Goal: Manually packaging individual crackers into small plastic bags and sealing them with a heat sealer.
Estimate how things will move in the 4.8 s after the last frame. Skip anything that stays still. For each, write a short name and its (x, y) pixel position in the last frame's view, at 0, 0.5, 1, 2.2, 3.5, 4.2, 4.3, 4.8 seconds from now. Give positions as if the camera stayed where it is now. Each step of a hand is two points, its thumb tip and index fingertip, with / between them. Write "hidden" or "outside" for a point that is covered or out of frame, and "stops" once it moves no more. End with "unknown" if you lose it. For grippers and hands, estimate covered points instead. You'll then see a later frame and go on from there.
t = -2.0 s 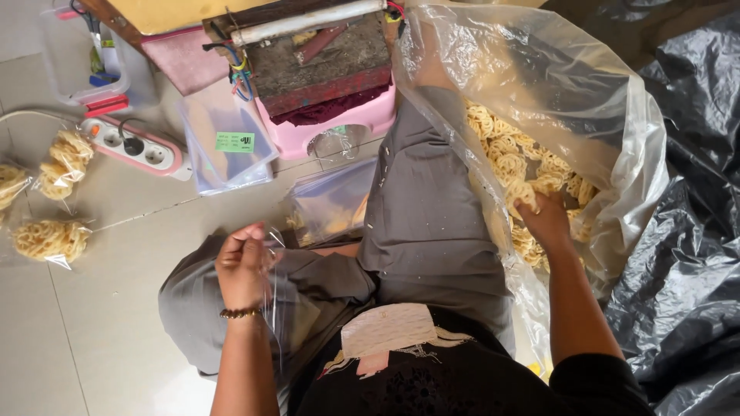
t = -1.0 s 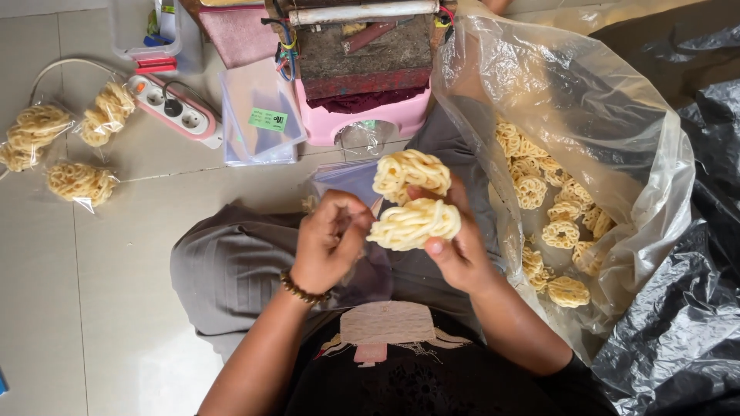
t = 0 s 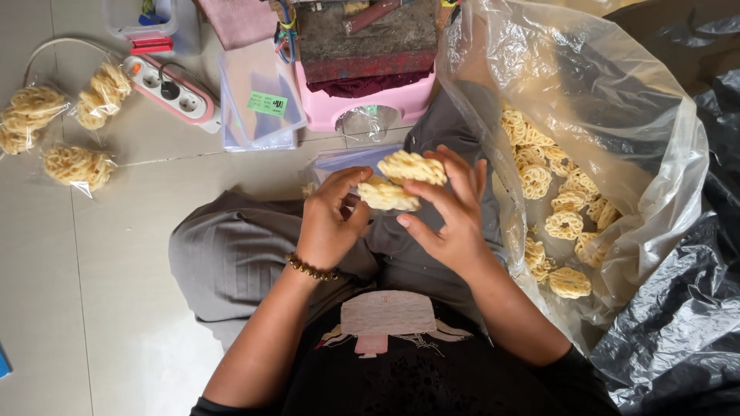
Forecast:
small clear plastic bag: (376, 220) (372, 208) (371, 211) (396, 254) (411, 257) (403, 232) (395, 240) (384, 215)
pair of round lattice crackers: (400, 181) (401, 188) (385, 199) (388, 265) (406, 276) (400, 250) (394, 252) (381, 221)
round lattice cracker: hidden hidden hidden (579, 225) (411, 241) (403, 228) (396, 234) (380, 210)
left hand: (362, 200)/(368, 170) (356, 208)/(364, 174) (373, 221)/(369, 162) (381, 274)/(397, 228) (421, 265)/(418, 217) (390, 223)/(398, 190) (377, 215)/(385, 202) (343, 193)/(343, 194)
right hand: (395, 211)/(401, 184) (408, 222)/(401, 203) (394, 219)/(399, 220) (577, 230)/(593, 213) (429, 239)/(430, 234) (445, 208)/(438, 205) (443, 215)/(438, 208) (439, 194)/(447, 198)

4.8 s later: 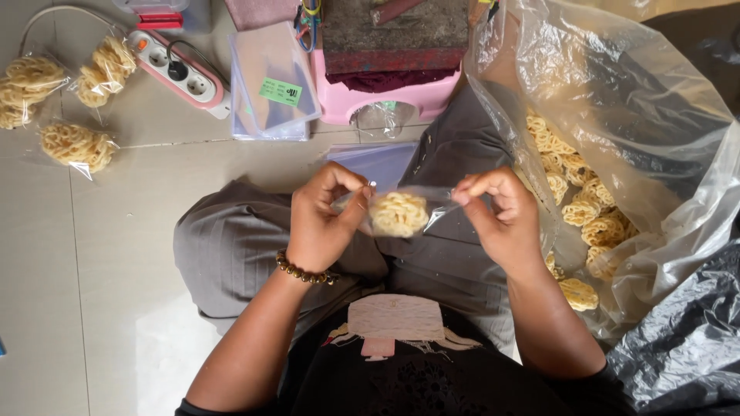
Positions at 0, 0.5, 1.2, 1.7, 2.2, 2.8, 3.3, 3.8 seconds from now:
small clear plastic bag: (402, 213) (401, 168) (388, 59) (390, 56) (391, 56) (384, 165) (363, 267) outside
pair of round lattice crackers: (399, 220) (399, 171) (385, 74) (388, 71) (390, 72) (379, 170) (351, 294) hidden
round lattice cracker: (399, 208) (398, 159) (383, 24) (382, 15) (383, 16) (384, 150) (351, 275) hidden
left hand: (362, 188)/(363, 189) (366, 153)/(374, 144) outside outside outside (346, 130)/(354, 132) (281, 271)/(297, 264) outside
right hand: (459, 195)/(468, 199) (449, 170)/(447, 167) outside outside outside (407, 122)/(396, 116) (458, 227)/(438, 227) (387, 376)/(366, 341)

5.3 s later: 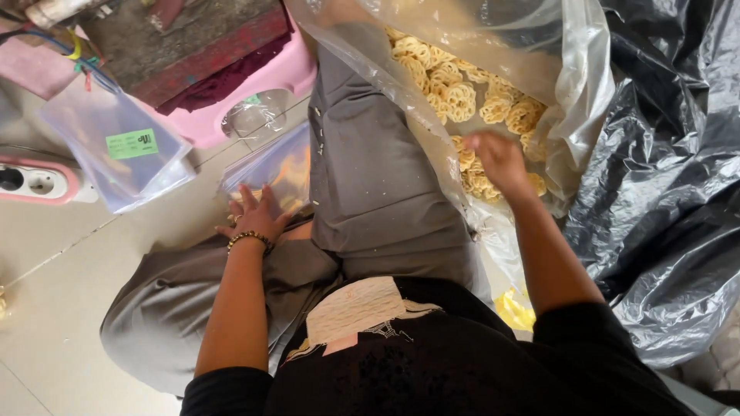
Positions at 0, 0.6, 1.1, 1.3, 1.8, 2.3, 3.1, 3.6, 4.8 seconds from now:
small clear plastic bag: hidden (269, 178) (258, 192) (247, 207) (222, 248) (383, 260) (310, 281) (310, 324) (307, 287)
pair of round lattice crackers: hidden hidden hidden (503, 133) (483, 123) (452, 116) (401, 206) (321, 313) (328, 293)
left hand: (288, 212)/(266, 186) (276, 209)/(255, 184) (227, 214)/(194, 189) (214, 226)/(167, 213) (206, 240)/(181, 224) (359, 244)/(337, 198) (272, 280)/(233, 231) (312, 287)/(306, 268) (290, 290)/(287, 253)
right hand: (468, 144)/(465, 143) (456, 149)/(463, 108) (457, 148)/(474, 116) (461, 143)/(477, 121) (470, 126)/(487, 119) (444, 125)/(451, 120) (426, 226)/(410, 197) (348, 333)/(328, 298) (349, 308)/(343, 289)

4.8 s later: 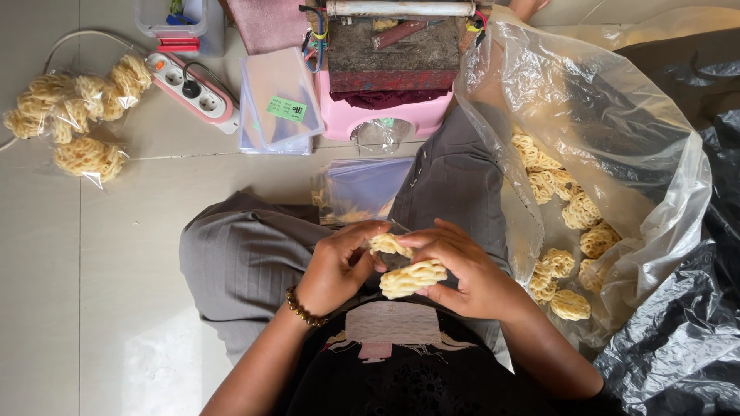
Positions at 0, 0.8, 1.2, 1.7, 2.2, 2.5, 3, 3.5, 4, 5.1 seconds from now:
small clear plastic bag: (384, 257) (389, 252) (383, 253) (388, 261) (400, 248) (417, 247) (435, 235) (436, 228) (429, 251) (409, 215)
pair of round lattice crackers: (405, 266) (397, 248) (393, 257) (389, 268) (400, 253) (416, 251) (436, 237) (434, 230) (428, 260) (402, 223)
left hand: (370, 252)/(386, 222) (389, 261)/(398, 223) (393, 272)/(388, 214) (365, 304)/(373, 263) (380, 287)/(377, 269) (389, 282)/(389, 254) (405, 264)/(409, 238) (400, 256)/(399, 234) (415, 286)/(416, 248) (408, 244)/(400, 185)
right hand: (415, 286)/(418, 268) (404, 253)/(413, 238) (393, 264)/(395, 251) (407, 265)/(409, 236) (421, 252)/(431, 225) (441, 251)/(454, 221) (452, 241)/(468, 205) (457, 231)/(479, 203) (450, 234)/(451, 234) (548, 255)/(557, 246)

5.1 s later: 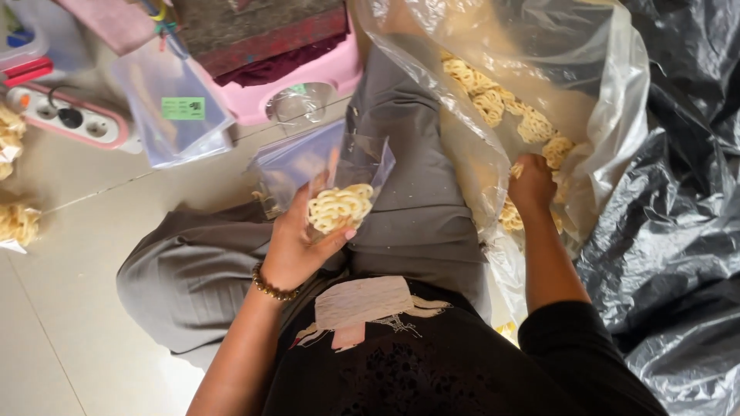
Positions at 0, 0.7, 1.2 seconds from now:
small clear plastic bag: (345, 196) (311, 212) (328, 198)
pair of round lattice crackers: (340, 208) (313, 224) (325, 203)
left hand: (353, 227)/(324, 167) (337, 244)/(308, 196) (347, 222)/(316, 176)
right hand: (514, 176)/(521, 164) (485, 133)/(495, 125) (479, 143)/(496, 120)

